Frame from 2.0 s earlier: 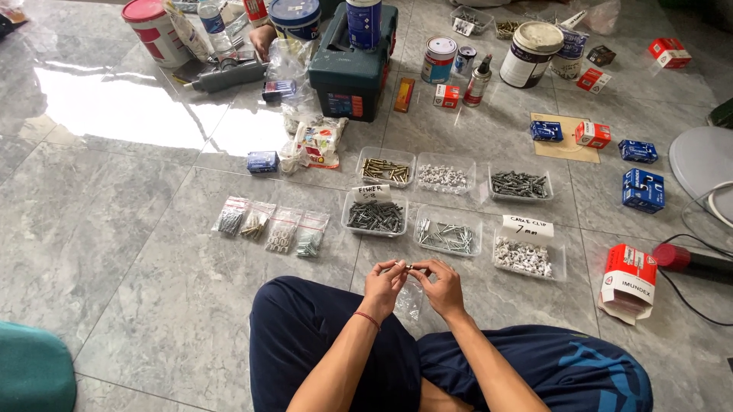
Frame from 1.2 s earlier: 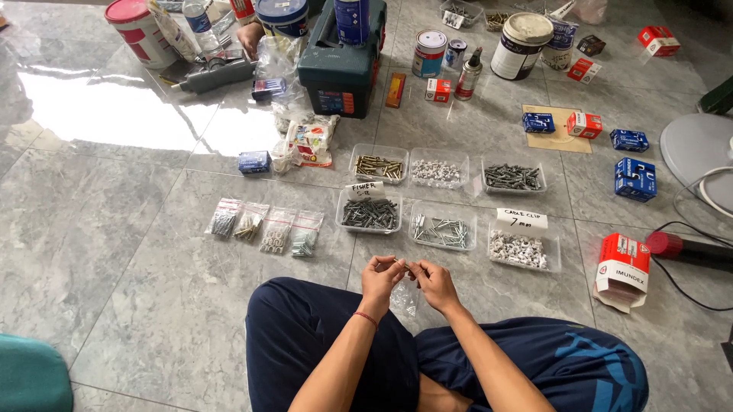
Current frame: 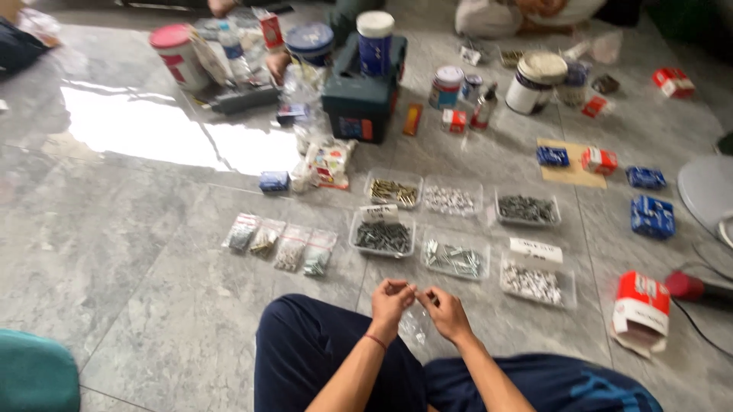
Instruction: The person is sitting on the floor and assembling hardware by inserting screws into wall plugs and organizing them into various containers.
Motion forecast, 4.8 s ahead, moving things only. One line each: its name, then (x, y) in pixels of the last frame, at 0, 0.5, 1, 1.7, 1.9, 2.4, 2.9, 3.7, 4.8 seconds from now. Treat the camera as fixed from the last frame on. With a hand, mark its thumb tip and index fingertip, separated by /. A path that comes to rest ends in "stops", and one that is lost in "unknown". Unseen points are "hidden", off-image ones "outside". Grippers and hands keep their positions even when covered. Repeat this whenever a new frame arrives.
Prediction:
brass sleeve anchor bolt: (415, 291) (415, 287) (419, 284) (418, 286) (416, 288) (420, 287) (422, 288) hidden (444, 314)
left hand: (414, 287)/(407, 284) (414, 287)/(409, 284) (416, 286)/(413, 280) (413, 286)/(413, 278) (414, 286)/(412, 280) (417, 286)/(418, 279) (417, 292)/(417, 287) (426, 313)/(425, 305) (443, 330)/(443, 323)
right hand: (418, 293)/(423, 306) (420, 293)/(422, 309) (427, 287)/(423, 308) (425, 289)/(420, 309) (421, 293)/(419, 311) (426, 290)/(422, 310) (432, 288)/(426, 291) (453, 306)/(453, 306) (438, 271)/(441, 271)

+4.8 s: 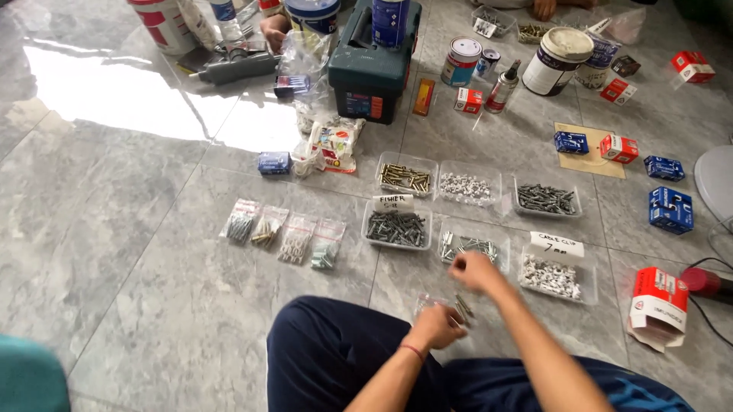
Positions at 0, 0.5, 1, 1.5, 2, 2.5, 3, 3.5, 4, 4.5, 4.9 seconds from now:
left hand: (460, 335)/(459, 327) (472, 339)/(481, 330) (478, 341)/(489, 341) (477, 340)/(490, 340) (473, 339)/(488, 339) (469, 337)/(486, 338) (470, 339)/(488, 338) (475, 348)/(485, 338) (471, 347)/(482, 336) (470, 340)/(479, 331) (464, 333)/(468, 323)
right hand: (455, 272)/(457, 272) (420, 174)/(417, 172) (416, 183)/(413, 177) (411, 178)/(412, 175) (411, 176)/(410, 171) (412, 160)/(413, 166) (411, 184)/(412, 180) (412, 172)/(413, 175) (412, 172)/(412, 177) (411, 186)/(411, 188) (417, 173)/(419, 173)

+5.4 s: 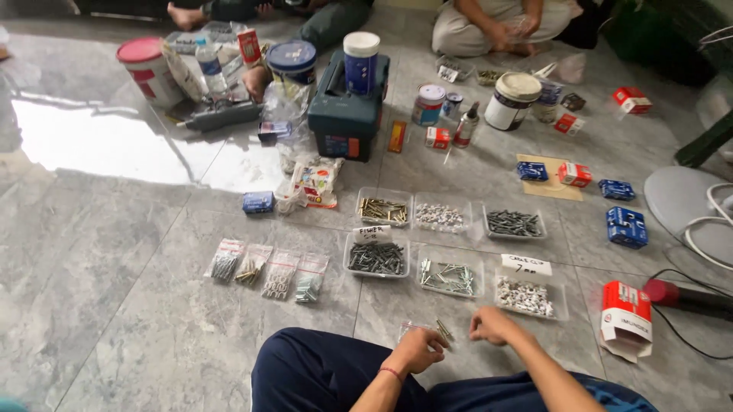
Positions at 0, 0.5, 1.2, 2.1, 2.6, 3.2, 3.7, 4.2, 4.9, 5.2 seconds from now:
brass sleeve anchor bolt: hidden hidden (437, 335) (427, 328) (425, 315) (439, 265) (462, 270) (433, 325) (430, 338) (429, 334)
left hand: (438, 358)/(444, 349) (434, 365)/(436, 357) (435, 343)/(433, 336) (429, 327)/(425, 321) (431, 322)/(425, 315) (441, 275)/(437, 257) (457, 271)/(459, 248) (435, 331)/(433, 320) (431, 343)/(428, 334) (430, 336)/(425, 328)
right hand: (473, 340)/(473, 336) (463, 343)/(465, 338) (439, 332)/(435, 324) (444, 330)/(442, 325) (462, 336)/(459, 338) (464, 332)/(462, 328) (460, 341)/(458, 343) (467, 336)/(464, 336) (458, 354)/(456, 345) (457, 355)/(455, 350)

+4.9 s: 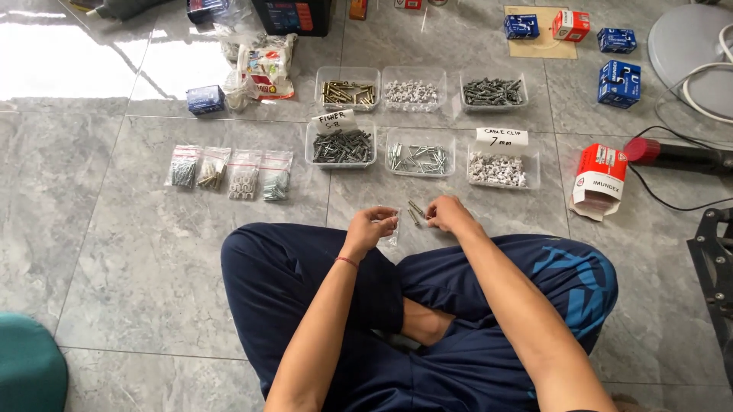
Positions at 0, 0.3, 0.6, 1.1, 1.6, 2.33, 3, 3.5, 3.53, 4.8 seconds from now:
brass sleeve anchor bolt: (395, 215) (394, 212) (388, 200) (398, 175) (426, 197) (409, 214) (379, 195) (371, 193) (371, 192) (373, 203)
left hand: (396, 219)/(394, 212) (394, 213)/(390, 207) (387, 200)/(384, 191) (405, 191)/(396, 164) (418, 213)/(416, 195) (406, 228)/(406, 213) (386, 199)/(381, 188) (374, 195)/(367, 188) stops
right hand: (429, 226)/(427, 219) (428, 227)/(426, 223) (422, 203)/(420, 192) (441, 178)/(441, 167) (446, 196)/(449, 185) (417, 203)/(395, 183) (437, 201)/(439, 195) (453, 215)/(456, 210) (453, 214)/(454, 210) (385, 211)/(385, 208)

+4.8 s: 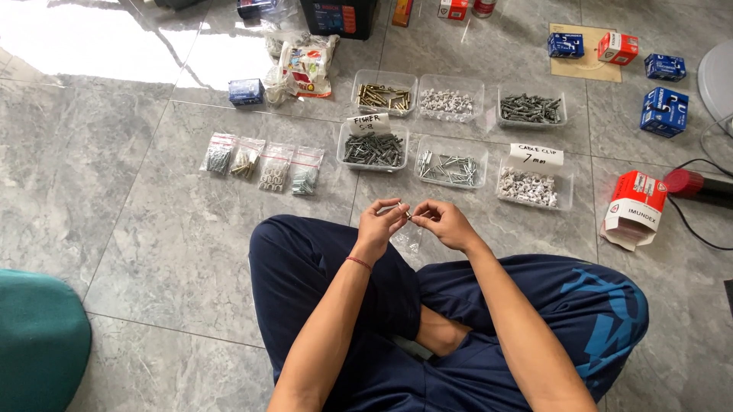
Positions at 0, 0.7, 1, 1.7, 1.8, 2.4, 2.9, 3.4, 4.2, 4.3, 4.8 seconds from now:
small metal nut: (457, 236) (457, 236) (448, 230) (416, 208) (418, 206) (409, 204) (406, 205) (406, 203) hidden hidden hidden
left hand: (405, 205)/(399, 200) (396, 199)/(391, 199) (391, 193)/(388, 194) (395, 195)/(387, 192) (396, 196)/(388, 192) (395, 201)/(389, 197) (393, 201)/(387, 198) (394, 200)/(388, 198) (397, 200)/(390, 199) stops
right hand: (413, 221)/(413, 218) (447, 222)/(456, 219) (447, 234)/(460, 221) (415, 211)/(415, 206) (416, 210)/(417, 205) (408, 210)/(410, 203) (407, 211)/(407, 203) (408, 210)/(409, 203) (407, 209)/(412, 208) (408, 208)/(412, 213) (407, 211)/(409, 223)

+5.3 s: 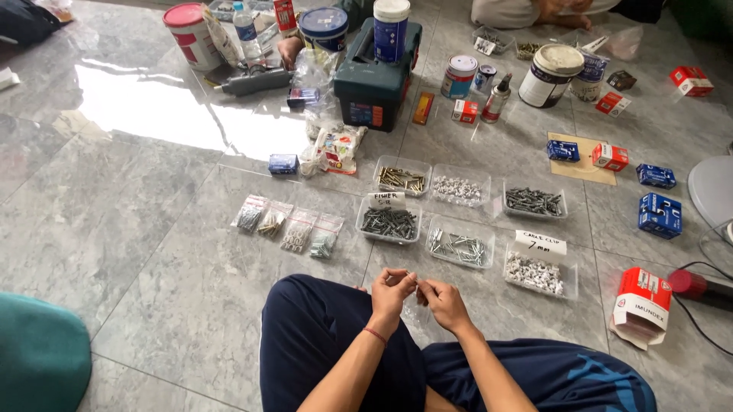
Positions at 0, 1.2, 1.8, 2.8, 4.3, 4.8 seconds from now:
brass sleeve anchor bolt: (416, 283) (416, 281) (417, 281) (465, 303) (460, 300) (460, 300)
left hand: (414, 274)/(405, 273) (416, 276)/(409, 272) (415, 279)/(412, 274) (370, 298)/(370, 293) (393, 316)/(388, 312) (394, 314)/(387, 309)
right hand: (419, 281)/(419, 299) (419, 279)/(422, 301) (425, 281)/(422, 303) (463, 303)/(464, 301) (445, 265)/(442, 258) unknown

